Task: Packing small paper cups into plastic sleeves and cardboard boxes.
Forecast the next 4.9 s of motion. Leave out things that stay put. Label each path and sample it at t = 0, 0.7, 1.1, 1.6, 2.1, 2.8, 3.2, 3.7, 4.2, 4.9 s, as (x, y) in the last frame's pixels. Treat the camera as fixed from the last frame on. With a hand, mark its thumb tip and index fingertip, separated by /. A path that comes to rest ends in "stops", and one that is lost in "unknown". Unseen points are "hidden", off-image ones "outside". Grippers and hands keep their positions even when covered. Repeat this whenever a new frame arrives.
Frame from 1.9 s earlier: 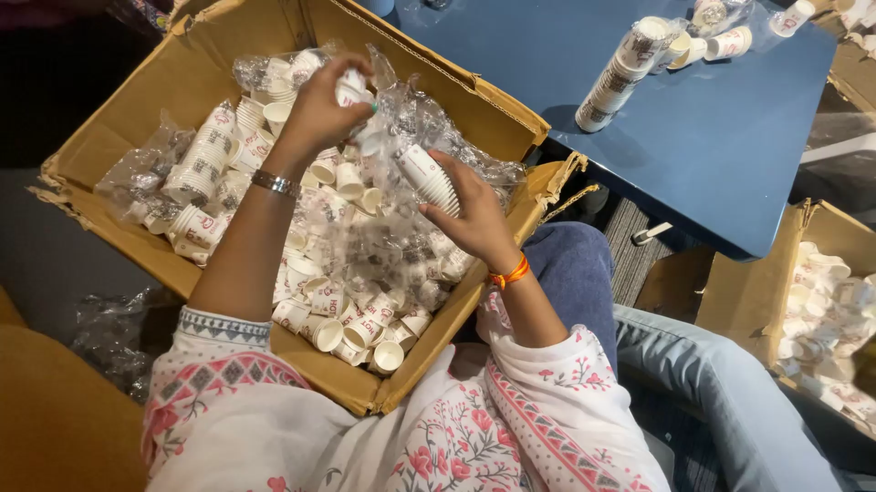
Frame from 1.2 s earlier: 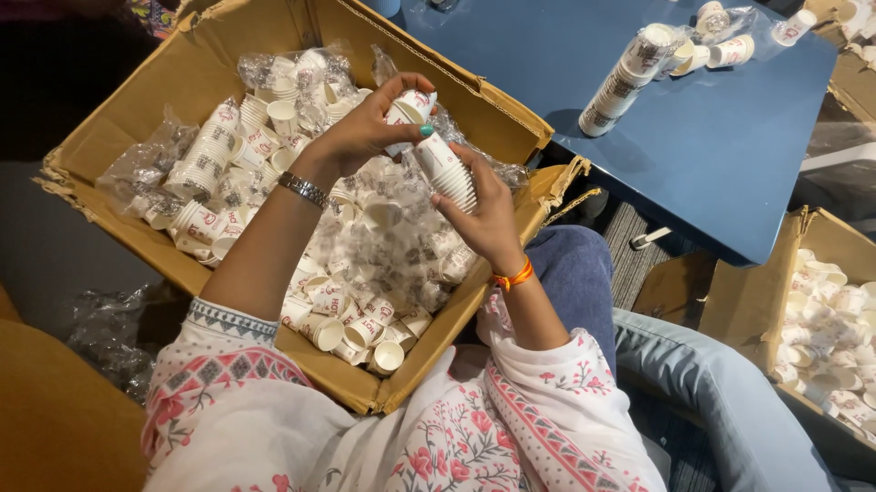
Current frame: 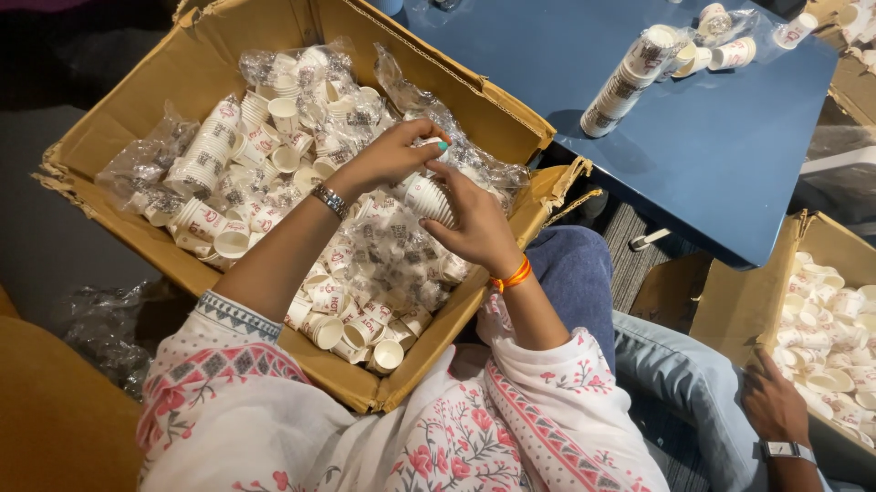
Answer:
tall stack of paper cups: (430, 200) (455, 167) (446, 167) (435, 170) (432, 177) (436, 176) (450, 164) (449, 162) (442, 171) (465, 150)
bunch of white paper cups: hidden hidden hidden hidden hidden hidden (395, 102) (394, 96) (457, 115) (413, 109)
left hand: (445, 147)/(444, 143) (449, 135)/(443, 136) (319, 159)/(304, 141) (369, 210)/(352, 177) (363, 183)/(337, 151) (364, 118)/(352, 126) (399, 88)/(391, 66) (392, 78)/(388, 75) (451, 117)/(446, 116) (415, 130)/(430, 54)
right hand: (424, 222)/(430, 163) (439, 191)/(473, 132) (433, 193)/(455, 140) (426, 198)/(445, 144) (425, 204)/(439, 150) (428, 203)/(443, 150) (440, 190)/(460, 140) (436, 190)/(462, 140) (426, 199)/(457, 149) (446, 179)/(482, 130)

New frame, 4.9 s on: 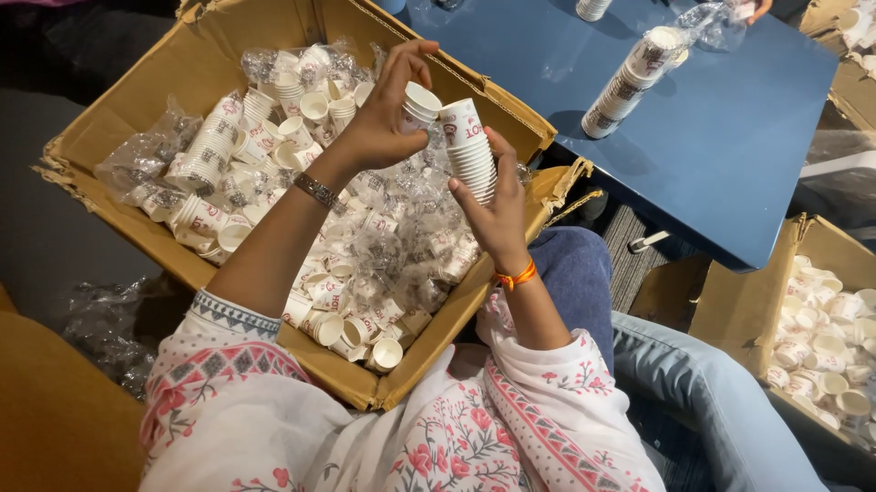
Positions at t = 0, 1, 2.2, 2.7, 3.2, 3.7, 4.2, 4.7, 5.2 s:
tall stack of paper cups: (469, 150) (454, 188) (446, 160) (418, 173) (600, 149) (688, 127) (705, 140) stops
clear plastic sleeve: hidden hidden hidden hidden hidden hidden hidden (427, 144) (613, 223)
small white paper cup: hidden hidden (357, 91) (390, 140) hidden hidden hidden hidden hidden
left hand: (419, 129)/(436, 53) (447, 185)/(503, 181) (365, 101)/(339, 85) (414, 107)/(422, 137) (390, 82)/(425, 108) (423, 181)/(413, 139) (389, 170)/(386, 138) (432, 138)/(425, 137) (618, 197)/(607, 182)
right hand: (449, 179)/(486, 131) (436, 211)/(448, 187) (434, 198)/(460, 143) (420, 216)/(433, 155) (563, 177)/(588, 140) (633, 149)/(680, 138) (634, 202)/(680, 188) (656, 213)/(682, 203) (591, 212)/(590, 192)

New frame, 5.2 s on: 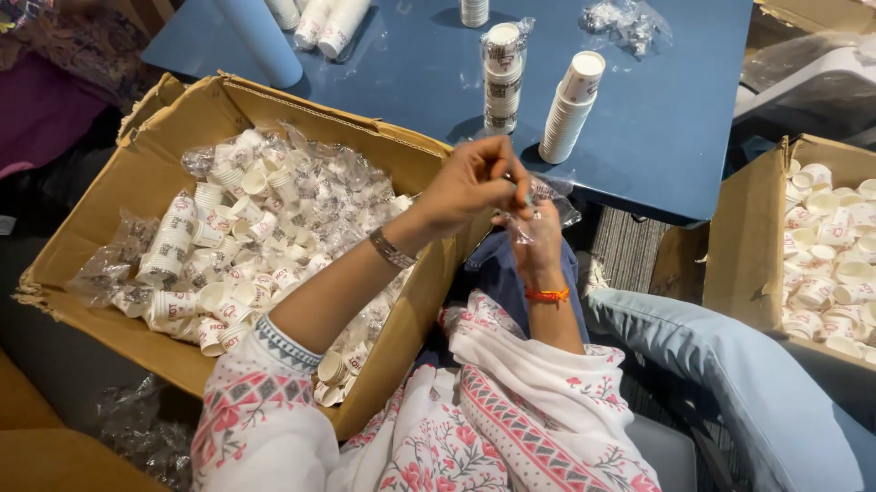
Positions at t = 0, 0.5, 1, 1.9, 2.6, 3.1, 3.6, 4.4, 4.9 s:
tall stack of paper cups: (571, 108) (571, 108) (571, 108) (587, 92) (583, 108) (661, 228) (562, 226) (594, 262) (596, 249)
clear plastic sleeve: (534, 208) (504, 166) (521, 269) (707, 32) (587, 101) (664, 231) (567, 232) (594, 262) (596, 249)
left hand: (512, 187)/(496, 176) (529, 230)/(526, 203) (522, 180)/(524, 182) (586, 67)/(601, 32) (551, 142)/(558, 132) (587, 142)/(583, 144) (571, 134)/(566, 139) (581, 188)/(577, 190) (582, 173)/(580, 180)
right hand: (522, 202)/(517, 184) (528, 209)/(534, 176) (567, 232)/(546, 177) (646, 51)/(648, 48) (588, 147)/(588, 135) outside unknown

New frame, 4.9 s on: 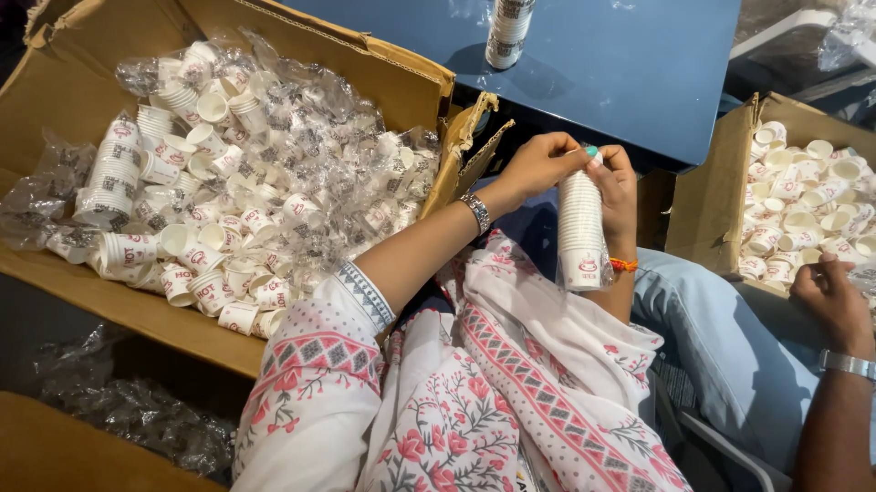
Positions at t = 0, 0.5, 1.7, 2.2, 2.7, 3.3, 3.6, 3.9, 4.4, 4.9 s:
tall stack of paper cups: (582, 228) (564, 150) (587, 10) stops
clear plastic sleeve: (582, 228) (564, 153) (587, 10) stops
left hand: (583, 149)/(579, 157) (547, 106)/(552, 122) (576, 346)/(606, 356) (575, 335)/(588, 330) (566, 313)/(583, 301) (360, 263)/(365, 239) (366, 312)/(377, 280) (331, 325)/(345, 307) (348, 322)/(376, 292) (367, 323)/(381, 296)
right hand: (831, 266)/(846, 277) (868, 268)/(872, 286) (859, 306)/(870, 313) (830, 307)/(843, 310) (820, 297)/(834, 302) (350, 256)/(338, 228) (342, 248)/(328, 221) (329, 226)/(328, 201) (334, 227)/(328, 207) (326, 221)/(320, 198)

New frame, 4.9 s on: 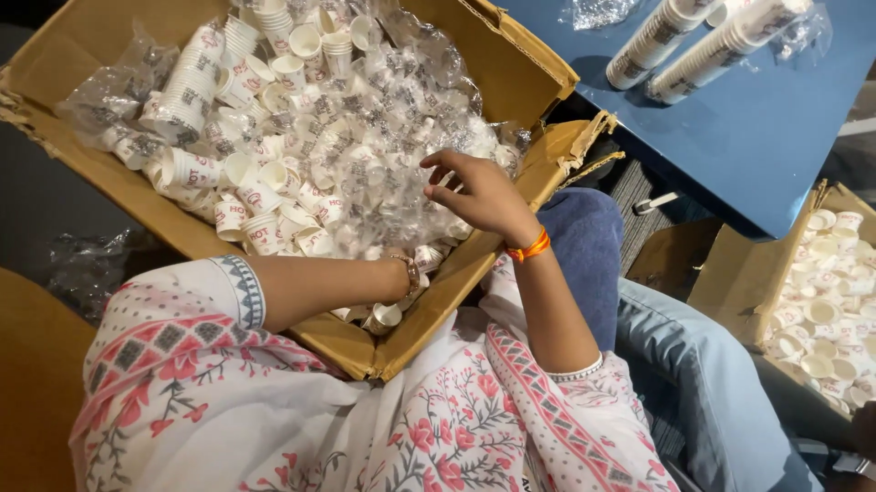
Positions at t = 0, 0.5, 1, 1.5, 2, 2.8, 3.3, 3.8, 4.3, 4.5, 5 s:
short stack of paper cups: hidden hidden (422, 114) (439, 131) (459, 172) (455, 168) (458, 169) (467, 154) stops
small white paper cup: hidden hidden (452, 151) (491, 138) hidden hidden hidden hidden hidden hidden hidden
left hand: (412, 299)/(429, 277) (423, 264)/(421, 239) (437, 147)/(439, 93) (452, 146)/(442, 118) (451, 127)/(458, 117) (381, 207)/(372, 196) (428, 196)/(428, 191) (428, 111)/(438, 121) (351, 154)/(327, 117) (352, 166)/(326, 130) (396, 197)/(392, 149)
right hand: (428, 191)/(425, 167) (428, 200)/(425, 174) (437, 177)/(452, 117) (487, 142)/(499, 127) (440, 191)/(445, 152) (440, 186)/(443, 149) (443, 185)/(446, 147) (449, 172)/(460, 133) stops

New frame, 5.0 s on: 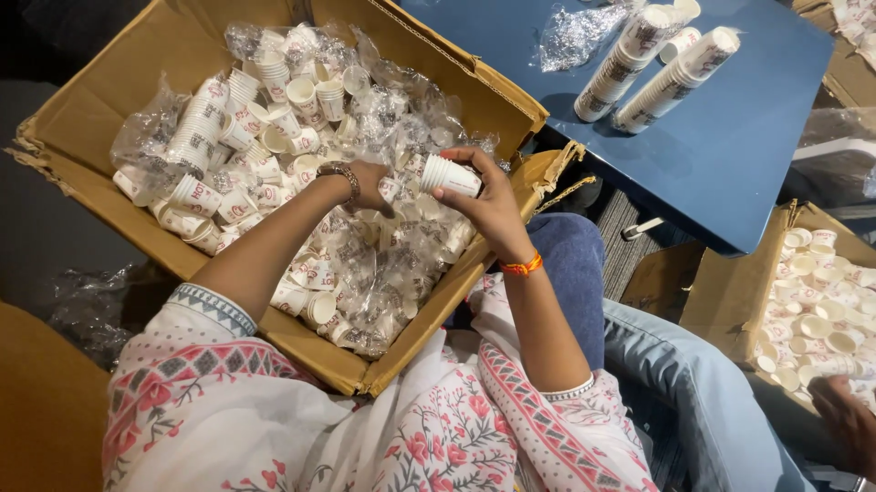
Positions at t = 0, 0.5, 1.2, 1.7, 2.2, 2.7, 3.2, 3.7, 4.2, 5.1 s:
short stack of paper cups: (450, 179) (463, 173) (458, 171) (464, 174) (482, 176) (457, 182) (442, 188) (441, 188) (456, 173) (469, 165)
small white paper cup: (390, 189) (435, 142) (407, 140) (422, 140) hidden hidden hidden hidden hidden hidden
left hand: (388, 221)/(383, 176) (433, 151)/(440, 148) (425, 173)/(432, 127) (448, 145)/(450, 112) (525, 126)/(514, 98) (301, 134)/(280, 100) (330, 197)/(326, 159) (337, 183)/(344, 164) (468, 95)/(458, 109) (426, 250)/(455, 222)
right hand: (434, 194)/(443, 158) (446, 185)/(465, 152) (443, 186)/(454, 146) (456, 185)/(456, 142) (470, 171)/(477, 134) (437, 197)/(449, 162) (421, 205)/(432, 170) (418, 205)/(429, 171) (438, 180)/(470, 129) (449, 171)/(467, 134)

